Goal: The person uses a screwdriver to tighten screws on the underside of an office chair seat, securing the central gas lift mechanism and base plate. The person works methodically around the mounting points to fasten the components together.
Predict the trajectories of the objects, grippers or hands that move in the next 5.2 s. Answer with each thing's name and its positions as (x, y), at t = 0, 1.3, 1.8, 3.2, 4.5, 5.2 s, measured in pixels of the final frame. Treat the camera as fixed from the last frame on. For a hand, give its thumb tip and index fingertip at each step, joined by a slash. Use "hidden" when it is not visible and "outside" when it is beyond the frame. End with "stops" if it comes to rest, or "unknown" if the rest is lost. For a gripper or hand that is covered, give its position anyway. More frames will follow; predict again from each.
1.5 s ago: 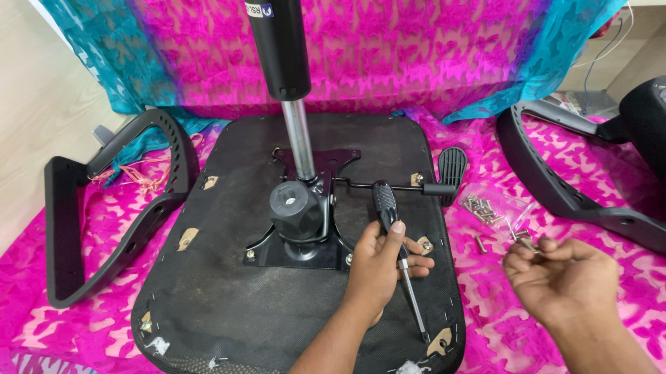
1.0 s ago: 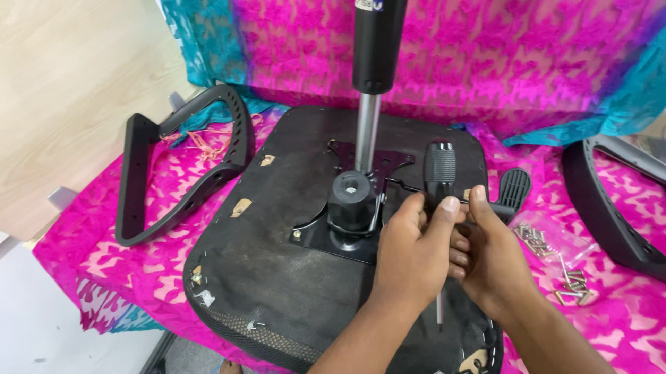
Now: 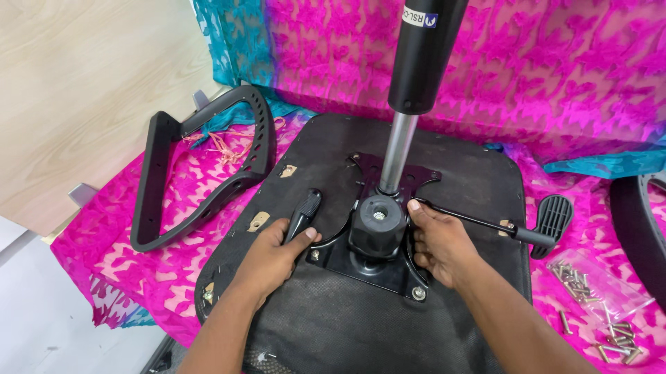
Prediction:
black-handled screwdriver: (297, 229) (305, 234) (313, 234) (316, 241) stops
left hand: (314, 230)/(313, 237) (320, 253)/(316, 235) (327, 252)/(319, 232) stops
right hand: (413, 203)/(405, 216) (427, 203)/(427, 197) (423, 200)/(427, 198) (432, 207)/(434, 221) (422, 210)/(414, 213) (494, 197)/(492, 187)

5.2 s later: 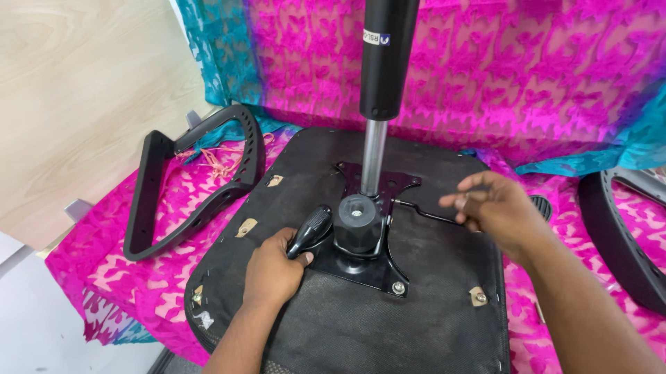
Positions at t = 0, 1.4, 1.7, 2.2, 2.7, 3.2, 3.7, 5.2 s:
black-handled screwdriver: (296, 248) (296, 246) (298, 245) (300, 248) (369, 196) (534, 135) (491, 161) (486, 153)
silver screw: (468, 194) (419, 175) stops
left hand: (310, 256)/(302, 239) (310, 254)/(303, 239) (310, 254)/(305, 238) (310, 255)/(304, 241) (353, 203)/(382, 172) (302, 200)/(298, 186) (285, 229)/(285, 227) (286, 236)/(287, 229)
right hand: (463, 200)/(461, 191) (417, 170)/(416, 175) (414, 175)/(416, 178) (426, 159)/(422, 167) (406, 223)/(374, 217) (512, 133)/(527, 126) (496, 151)/(477, 159) (483, 145)/(487, 148)

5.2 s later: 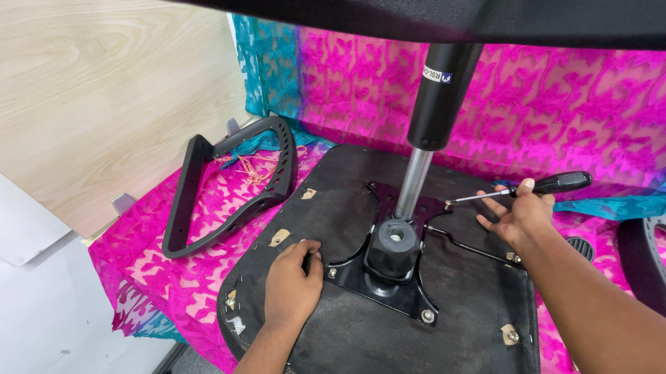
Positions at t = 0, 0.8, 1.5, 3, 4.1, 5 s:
black-handled screwdriver: (526, 189) (525, 188) (526, 190) (479, 154) (466, 152) (494, 166)
left hand: (316, 253)/(318, 245) (315, 254)/(317, 245) (315, 254)/(318, 246) (314, 255)/(315, 247) (337, 318)/(279, 279) (419, 259)/(394, 224)
right hand: (524, 180)/(527, 184) (524, 179)/(525, 183) (526, 181)/(524, 183) (459, 143)/(490, 122) (463, 131)/(473, 101) (486, 145)/(509, 116)

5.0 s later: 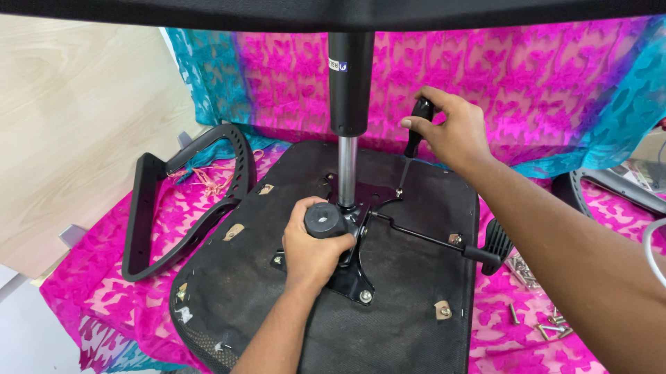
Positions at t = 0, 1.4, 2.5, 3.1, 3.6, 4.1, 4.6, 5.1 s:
left hand: (351, 235)/(327, 206) (354, 241)/(330, 208) (354, 238)/(328, 206) (352, 232)/(323, 205) (354, 235)/(330, 206) (351, 233)/(321, 203) (352, 236)/(322, 205) (384, 204)/(373, 178)
right hand: (403, 124)/(419, 95) (404, 124)/(410, 96) (416, 121)/(421, 95) (417, 127)/(422, 101) (401, 128)/(403, 97) (422, 102)/(427, 78) (424, 113)/(423, 83) (428, 115)/(424, 84)

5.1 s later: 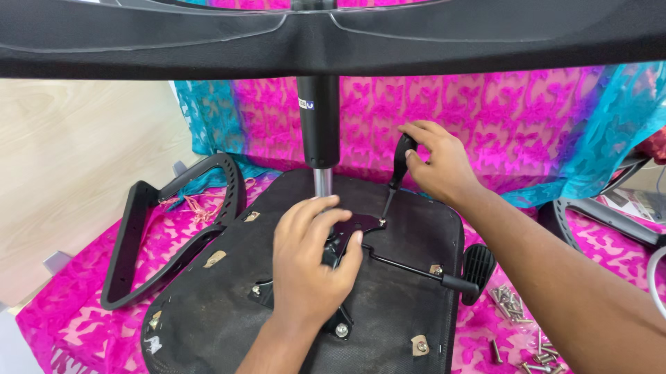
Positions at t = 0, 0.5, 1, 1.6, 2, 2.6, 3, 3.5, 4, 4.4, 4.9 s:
black-handled screwdriver: (399, 172) (395, 172) (392, 171) (392, 170) (389, 173) (401, 163) (400, 157) (391, 162) (387, 169) (391, 169) (392, 173)
left hand: (355, 240)/(342, 216) (407, 171)/(394, 151) (404, 168)/(395, 147) (402, 177)/(397, 151) (401, 173)/(392, 158) (404, 175)/(396, 155) (404, 172)/(396, 154) (391, 165)/(386, 147) (401, 172)/(387, 147) (403, 174)/(390, 153) (404, 174)/(389, 158)
right hand: (405, 153)/(400, 124) (395, 157)/(406, 133) (397, 153)/(393, 129) (403, 153)/(400, 127) (380, 117)/(401, 62) (299, 152)/(312, 140) (301, 159)/(309, 139) (305, 167)/(312, 143) (391, 139)/(389, 128) (390, 140)/(400, 129) (390, 150)/(397, 134)

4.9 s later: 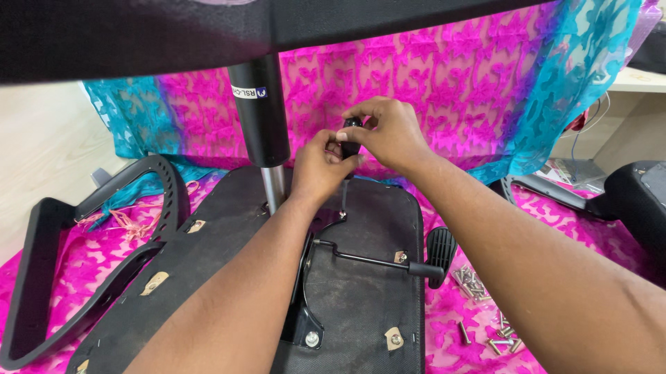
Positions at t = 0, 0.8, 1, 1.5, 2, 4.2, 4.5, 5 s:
left hand: (361, 160)/(344, 143) (350, 154)/(338, 135) (351, 155)/(338, 130) (360, 158)/(341, 139) (359, 161)/(341, 140) (357, 159)/(344, 138) (356, 160)/(343, 138) (358, 162)/(351, 131)
right hand: (344, 135)/(350, 117) (344, 134)/(338, 110) (341, 133)/(339, 112) (336, 139)/(342, 118) (343, 143)/(351, 121) outside (472, 339)/(457, 336) (357, 132)/(345, 116)

